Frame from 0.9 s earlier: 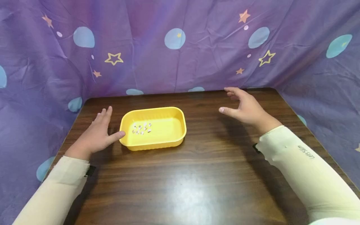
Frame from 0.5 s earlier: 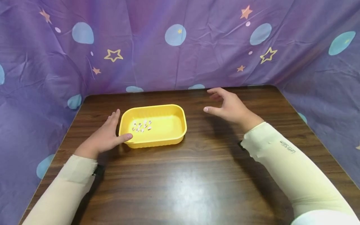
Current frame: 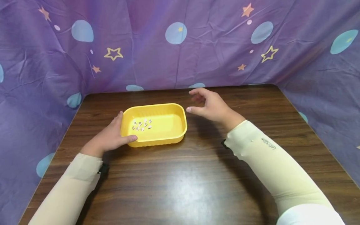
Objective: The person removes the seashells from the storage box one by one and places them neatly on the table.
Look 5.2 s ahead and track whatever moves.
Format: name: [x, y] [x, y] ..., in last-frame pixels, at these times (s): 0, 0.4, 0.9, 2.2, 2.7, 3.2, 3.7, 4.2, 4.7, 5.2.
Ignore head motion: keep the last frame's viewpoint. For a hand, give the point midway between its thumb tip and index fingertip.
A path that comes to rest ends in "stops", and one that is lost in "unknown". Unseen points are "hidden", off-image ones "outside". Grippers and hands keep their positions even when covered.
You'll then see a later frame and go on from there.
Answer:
right hand: [193, 102] [182, 104] [171, 108] [155, 119] [156, 125] [156, 127] [157, 128] [161, 128] stops

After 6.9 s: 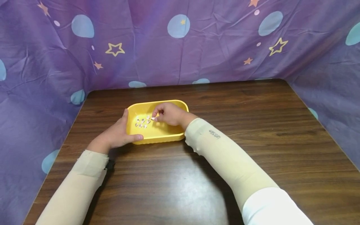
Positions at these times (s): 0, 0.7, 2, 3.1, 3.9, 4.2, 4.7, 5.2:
small white seashell: [154, 118] [157, 104] [199, 101] [201, 113] stops
right hand: [160, 118] [164, 106] [205, 103] [207, 114] [202, 104] [189, 101] [169, 105] [161, 110]

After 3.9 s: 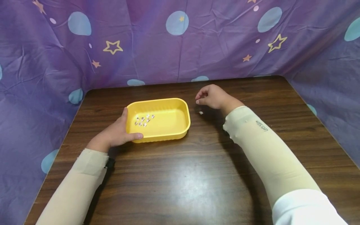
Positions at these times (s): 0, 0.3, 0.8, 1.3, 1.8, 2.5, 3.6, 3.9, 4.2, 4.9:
small white seashell: [153, 116] [153, 116] [153, 116] [153, 116] [153, 116] [153, 116] [157, 121] stops
right hand: [201, 102] [189, 98] [168, 104] [160, 108] [159, 112] [159, 117] [163, 121] stops

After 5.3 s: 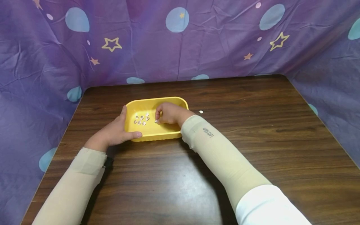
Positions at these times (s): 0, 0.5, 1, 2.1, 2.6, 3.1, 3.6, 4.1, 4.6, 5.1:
small white seashell: [156, 121] [154, 116] [152, 109] [180, 96] [197, 97] [206, 103] [207, 108] [207, 109] stops
right hand: [163, 121] [161, 117] [159, 110] [187, 98] [203, 99] [213, 103] [213, 108] [213, 110] [213, 112] [211, 107]

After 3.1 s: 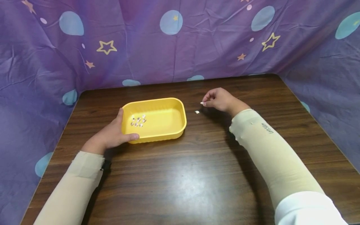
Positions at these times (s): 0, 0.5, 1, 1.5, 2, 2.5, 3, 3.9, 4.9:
small white seashell: [202, 103] [203, 108] [203, 110] stops
right hand: [208, 104] [209, 108] [209, 110] [209, 112] [206, 107] [183, 101] [164, 107] [151, 115] [151, 121]

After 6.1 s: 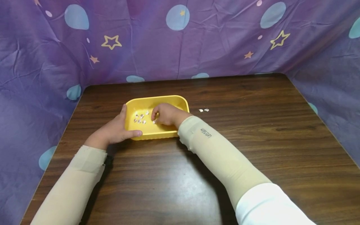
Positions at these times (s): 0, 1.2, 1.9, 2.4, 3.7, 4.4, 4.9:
small white seashell: [154, 122] [153, 121] [149, 114] [152, 107] [194, 94] [209, 100] [213, 105]
right hand: [160, 122] [159, 122] [155, 114] [158, 108] [199, 96] [215, 101] [218, 106]

